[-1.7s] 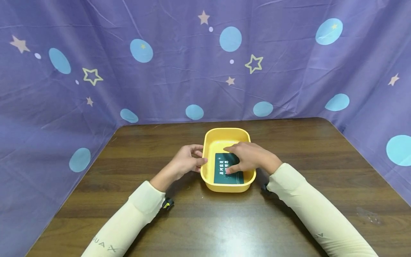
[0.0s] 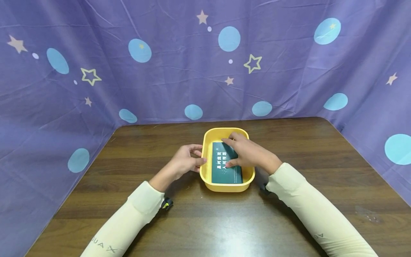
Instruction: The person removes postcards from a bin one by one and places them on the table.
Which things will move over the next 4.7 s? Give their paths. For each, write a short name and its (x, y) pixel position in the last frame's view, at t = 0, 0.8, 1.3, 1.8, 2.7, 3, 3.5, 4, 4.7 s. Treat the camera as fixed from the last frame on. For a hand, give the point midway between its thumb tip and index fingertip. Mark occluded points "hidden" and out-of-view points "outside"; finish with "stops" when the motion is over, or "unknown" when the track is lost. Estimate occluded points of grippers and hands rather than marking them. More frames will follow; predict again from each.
green postcard with two short lines of white text: (227, 163) (228, 160) (229, 159) (233, 149) (268, 119) (276, 120) (281, 133) (276, 148) (270, 157)
right hand: (219, 153) (221, 142) (223, 138) (230, 128) (275, 97) (286, 99) (287, 112) (275, 129) (265, 143)

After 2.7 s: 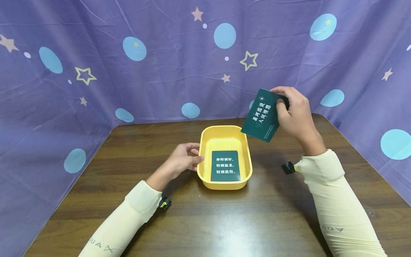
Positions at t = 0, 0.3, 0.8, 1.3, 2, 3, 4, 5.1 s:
green postcard with two short lines of white text: (264, 116) (272, 117) (277, 131) (273, 146) (267, 154) (266, 160) stops
right hand: (271, 94) (282, 96) (283, 109) (272, 126) (262, 140) (262, 149) (264, 149) (239, 129)

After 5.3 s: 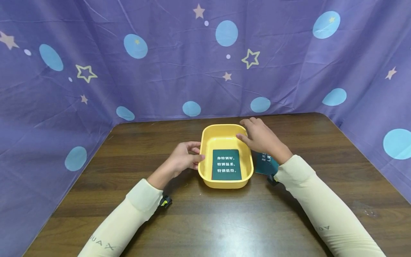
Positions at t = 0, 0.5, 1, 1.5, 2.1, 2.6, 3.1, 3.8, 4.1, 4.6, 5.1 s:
green postcard with three lines of white text: (227, 164) (227, 164) (227, 164) (227, 164) (227, 164) (227, 163) (226, 162) (226, 159) (226, 159) (226, 157) (228, 148)
right hand: (234, 130) (225, 138) (222, 145) (220, 152) (218, 160) (218, 158) (217, 155) (218, 145) (220, 140) (222, 137) (229, 126)

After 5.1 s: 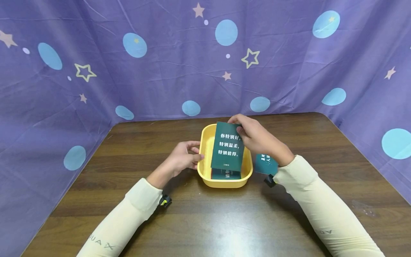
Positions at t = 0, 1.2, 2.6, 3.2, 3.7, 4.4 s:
green postcard with three lines of white text: (228, 147) (258, 121) (274, 134) (273, 148) (270, 151) (270, 157)
right hand: (228, 126) (267, 101) (280, 115) (274, 130) (267, 137) (266, 144)

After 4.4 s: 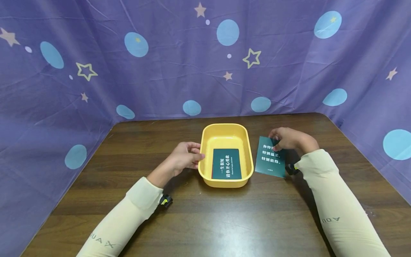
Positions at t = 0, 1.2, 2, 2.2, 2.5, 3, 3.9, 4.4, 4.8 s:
right hand: (266, 144) (266, 147) (248, 129) (241, 127) (232, 131) (222, 141) (218, 156) stops

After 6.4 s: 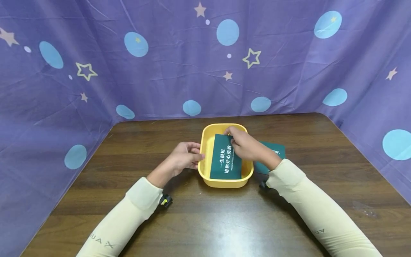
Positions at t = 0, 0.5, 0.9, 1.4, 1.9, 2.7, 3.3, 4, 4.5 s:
green postcard with two long lines of white text: (227, 157) (227, 153) (230, 143) (243, 133) (259, 128) (275, 132) (274, 143) (273, 152) (272, 157)
right hand: (223, 137) (227, 129) (235, 120) (249, 110) (265, 105) (279, 111) (274, 123) (265, 136) (263, 144)

